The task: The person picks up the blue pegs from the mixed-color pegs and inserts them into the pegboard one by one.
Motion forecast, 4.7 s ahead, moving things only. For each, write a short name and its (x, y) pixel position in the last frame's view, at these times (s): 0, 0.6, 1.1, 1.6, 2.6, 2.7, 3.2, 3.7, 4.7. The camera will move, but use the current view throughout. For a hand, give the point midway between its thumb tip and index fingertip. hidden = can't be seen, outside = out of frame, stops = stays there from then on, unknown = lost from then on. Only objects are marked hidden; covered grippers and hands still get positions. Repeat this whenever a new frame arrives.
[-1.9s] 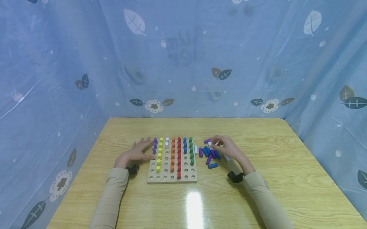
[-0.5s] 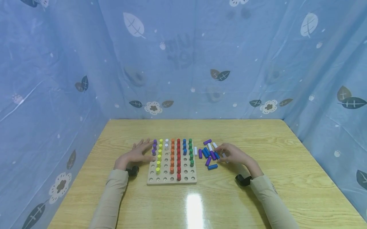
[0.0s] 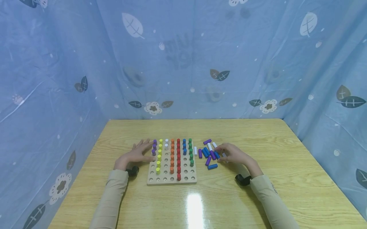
blue peg: (217, 155) (217, 153) (215, 149) (211, 146) (202, 143) (201, 144) (197, 145) (193, 144) (187, 149)
right hand: (217, 157) (218, 155) (216, 150) (212, 147) (202, 146) (201, 146) (197, 146) (194, 145) (188, 149)

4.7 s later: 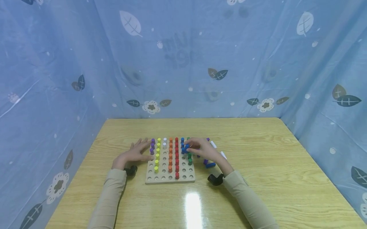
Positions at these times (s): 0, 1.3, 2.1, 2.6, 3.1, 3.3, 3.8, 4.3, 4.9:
blue peg: (186, 148) (184, 154) stops
right hand: (186, 148) (183, 155) (183, 155) (188, 150) (195, 147) (197, 147) (201, 153) (205, 159) (209, 164)

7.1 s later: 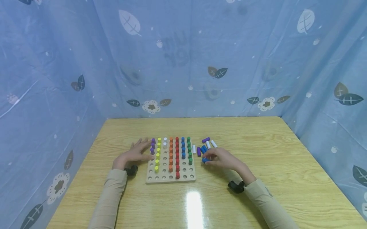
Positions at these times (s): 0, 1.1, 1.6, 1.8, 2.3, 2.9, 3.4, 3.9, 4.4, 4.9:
blue peg: (205, 160) (190, 150) (187, 150) (185, 153) (184, 160) stops
right hand: (205, 162) (190, 152) (187, 152) (185, 155) (184, 160) (184, 162) (184, 161) (185, 159) (192, 151) (199, 148)

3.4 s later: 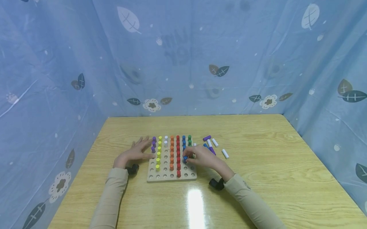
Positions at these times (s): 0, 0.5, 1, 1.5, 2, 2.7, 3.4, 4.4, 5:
right hand: (186, 160) (186, 158) (193, 150) (200, 147) (204, 147) (207, 148) (207, 149) (204, 144) (201, 144)

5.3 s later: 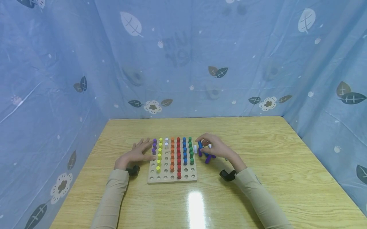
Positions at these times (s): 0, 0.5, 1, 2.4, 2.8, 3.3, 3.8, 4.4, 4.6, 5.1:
blue peg: (200, 145) (197, 147) (193, 151) (187, 163) (186, 165) (186, 167) stops
right hand: (199, 147) (196, 149) (192, 152) (187, 165) (186, 167) (185, 169) (185, 170) (186, 167) (187, 165) (192, 157)

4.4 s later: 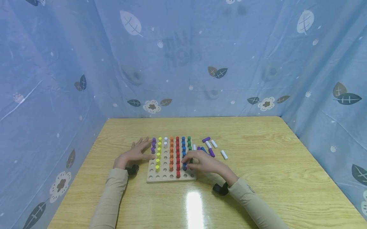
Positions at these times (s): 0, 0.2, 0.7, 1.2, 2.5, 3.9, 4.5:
right hand: (185, 166) (186, 164) (191, 156) (196, 153) (203, 151) (203, 150) (202, 148)

